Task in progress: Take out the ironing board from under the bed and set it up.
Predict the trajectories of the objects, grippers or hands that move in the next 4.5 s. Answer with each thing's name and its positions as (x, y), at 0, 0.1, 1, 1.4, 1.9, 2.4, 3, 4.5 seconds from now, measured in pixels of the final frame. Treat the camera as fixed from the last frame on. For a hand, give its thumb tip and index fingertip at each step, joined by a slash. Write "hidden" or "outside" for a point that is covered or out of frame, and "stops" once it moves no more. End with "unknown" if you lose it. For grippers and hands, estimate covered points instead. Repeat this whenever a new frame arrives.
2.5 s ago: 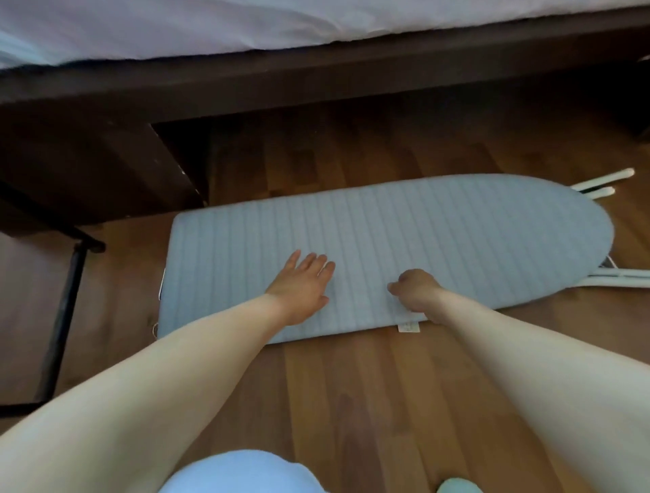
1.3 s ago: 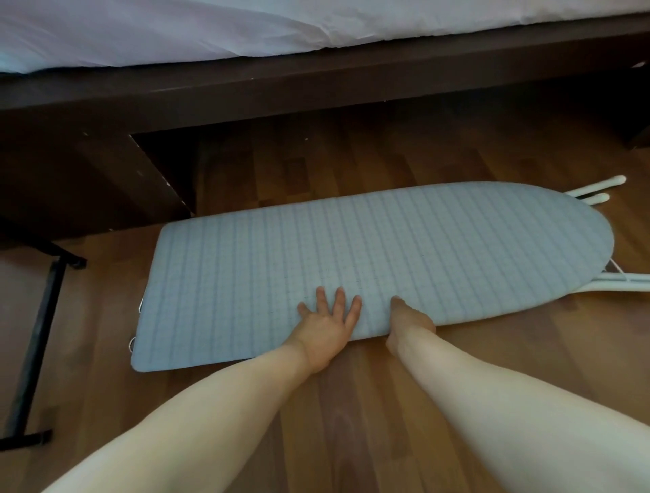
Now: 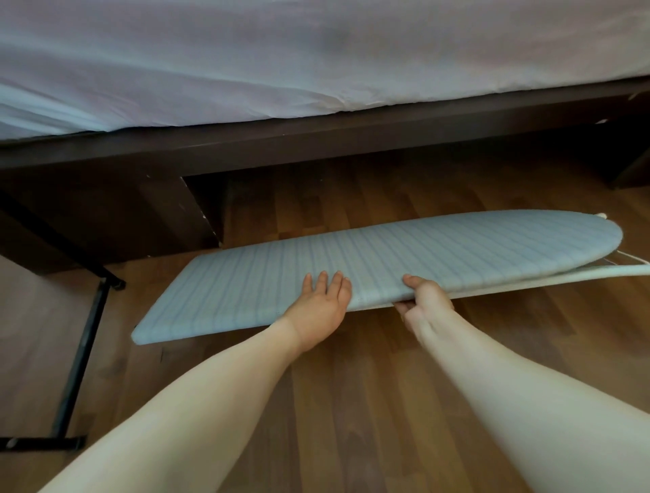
light blue ironing board: (371, 266) (370, 264) (358, 173) (376, 128) outside outside outside hidden
left hand: (323, 300)/(348, 271) (321, 299)/(342, 270) (334, 202)/(340, 191) (331, 146)/(341, 133) outside outside unknown
right hand: (393, 278)/(408, 280) (393, 274)/(408, 276) (366, 172)/(373, 172) (384, 134)/(392, 131) outside outside unknown

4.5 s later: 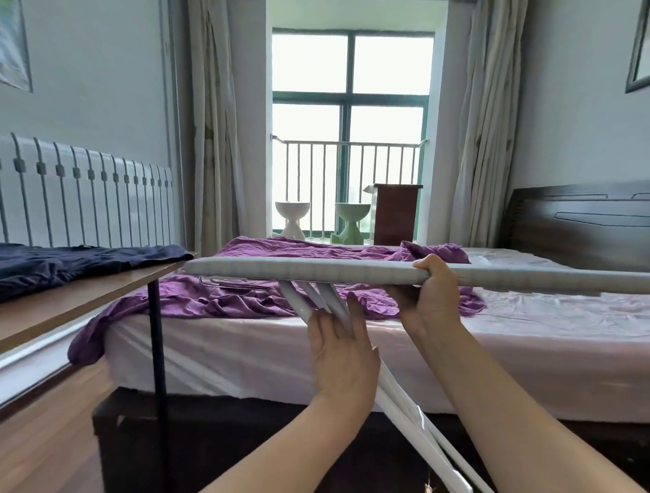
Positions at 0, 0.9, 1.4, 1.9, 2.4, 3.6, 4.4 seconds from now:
light blue ironing board: (396, 273) (410, 206) (436, 188) (443, 183) (453, 179) (514, 185) (528, 188)
left hand: (375, 369)/(342, 305) (367, 285)/(356, 252) (443, 312)/(424, 246) (432, 275)/(410, 211) (454, 303)/(423, 252) (470, 207)/(476, 189) (484, 182)/(494, 176)
right hand: (406, 262)/(412, 263) (432, 194)/(436, 199) (458, 170)/(465, 174) (464, 165)/(469, 170) (485, 165)/(492, 172) (511, 168)/(499, 182) (540, 163)/(517, 182)

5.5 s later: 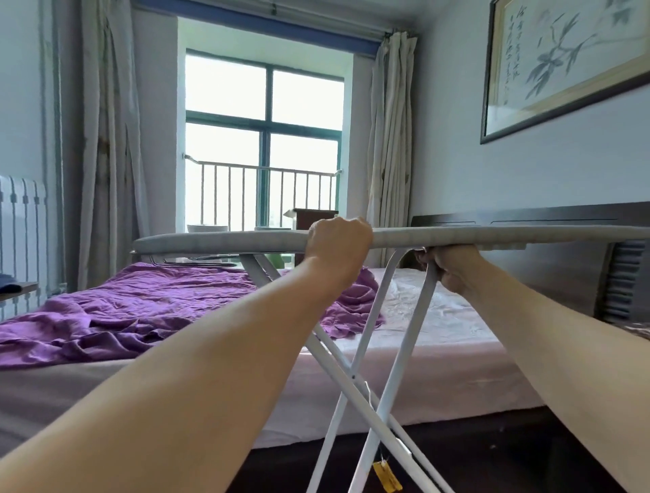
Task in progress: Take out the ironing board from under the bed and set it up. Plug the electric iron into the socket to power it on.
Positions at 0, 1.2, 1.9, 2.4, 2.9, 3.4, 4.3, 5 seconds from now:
light blue ironing board: (386, 238) (359, 270) (358, 277) (351, 276) (322, 276) (380, 253) stops
left hand: (345, 237)/(352, 227) (315, 268)/(325, 261) (308, 281)/(317, 276) (308, 277)/(319, 261) (317, 259)/(306, 272) (301, 263)/(292, 256) (285, 133)/(277, 140) (401, 31)/(403, 46)
right hand: (421, 260)/(420, 246) (396, 291)/(397, 274) (379, 292)/(391, 274) (353, 280)/(367, 277) (319, 241)/(326, 250) (310, 252)/(321, 255) (316, 125)/(332, 137) (420, 12)/(451, 28)

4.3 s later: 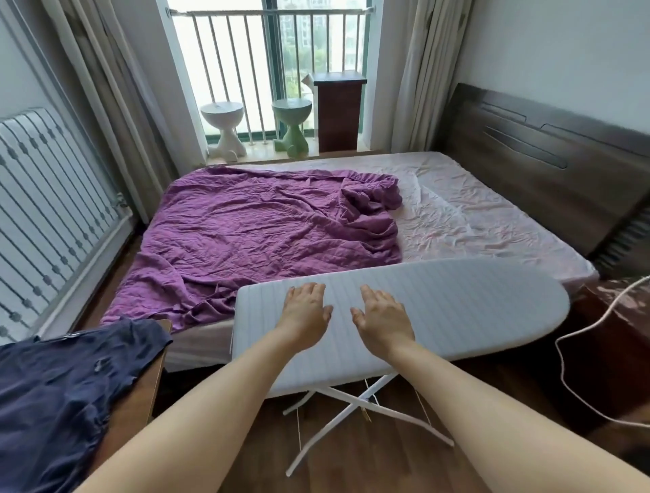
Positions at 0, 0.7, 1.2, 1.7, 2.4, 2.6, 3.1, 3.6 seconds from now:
left hand: (330, 300)/(321, 277) (425, 288)/(430, 258) outside outside outside outside outside outside
right hand: (353, 304)/(364, 280) (442, 286)/(473, 266) outside outside outside outside outside outside

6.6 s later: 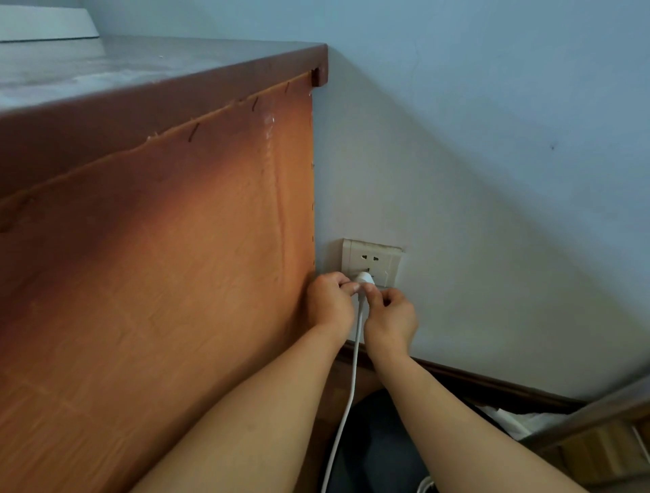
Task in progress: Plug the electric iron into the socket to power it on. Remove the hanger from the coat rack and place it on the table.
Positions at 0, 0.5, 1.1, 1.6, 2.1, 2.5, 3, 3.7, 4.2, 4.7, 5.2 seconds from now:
left hand: (355, 280)/(359, 289) (353, 279)/(357, 286) (357, 273)/(349, 283) (360, 260)/(356, 279) (380, 127)/(384, 138) unknown
right hand: (371, 280)/(366, 294) (365, 282)/(360, 291) (368, 274)/(365, 289) (381, 253)/(374, 294) (448, 86)/(425, 181) unknown

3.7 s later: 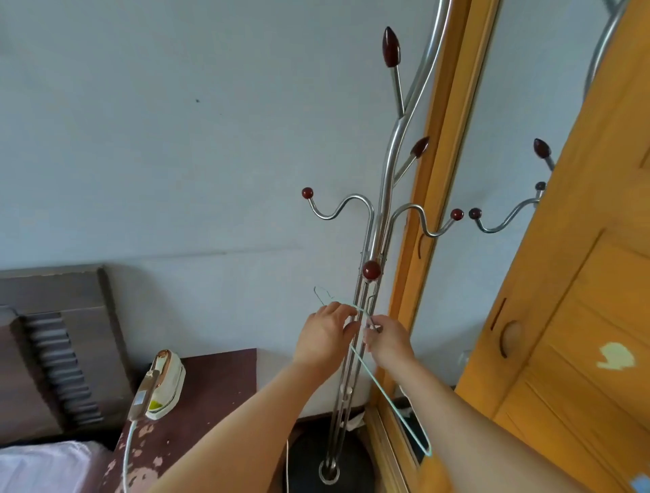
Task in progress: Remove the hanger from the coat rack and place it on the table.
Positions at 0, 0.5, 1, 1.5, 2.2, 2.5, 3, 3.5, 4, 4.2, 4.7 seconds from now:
pale green wire hanger: (368, 344) (393, 319) (279, 338) hidden hidden hidden hidden hidden hidden hidden hidden
left hand: (357, 315)/(356, 307) (363, 308)/(361, 287) (250, 338)/(247, 338) unknown
right hand: (366, 322)/(362, 322) (409, 303)/(402, 314) (275, 329)/(280, 340) unknown

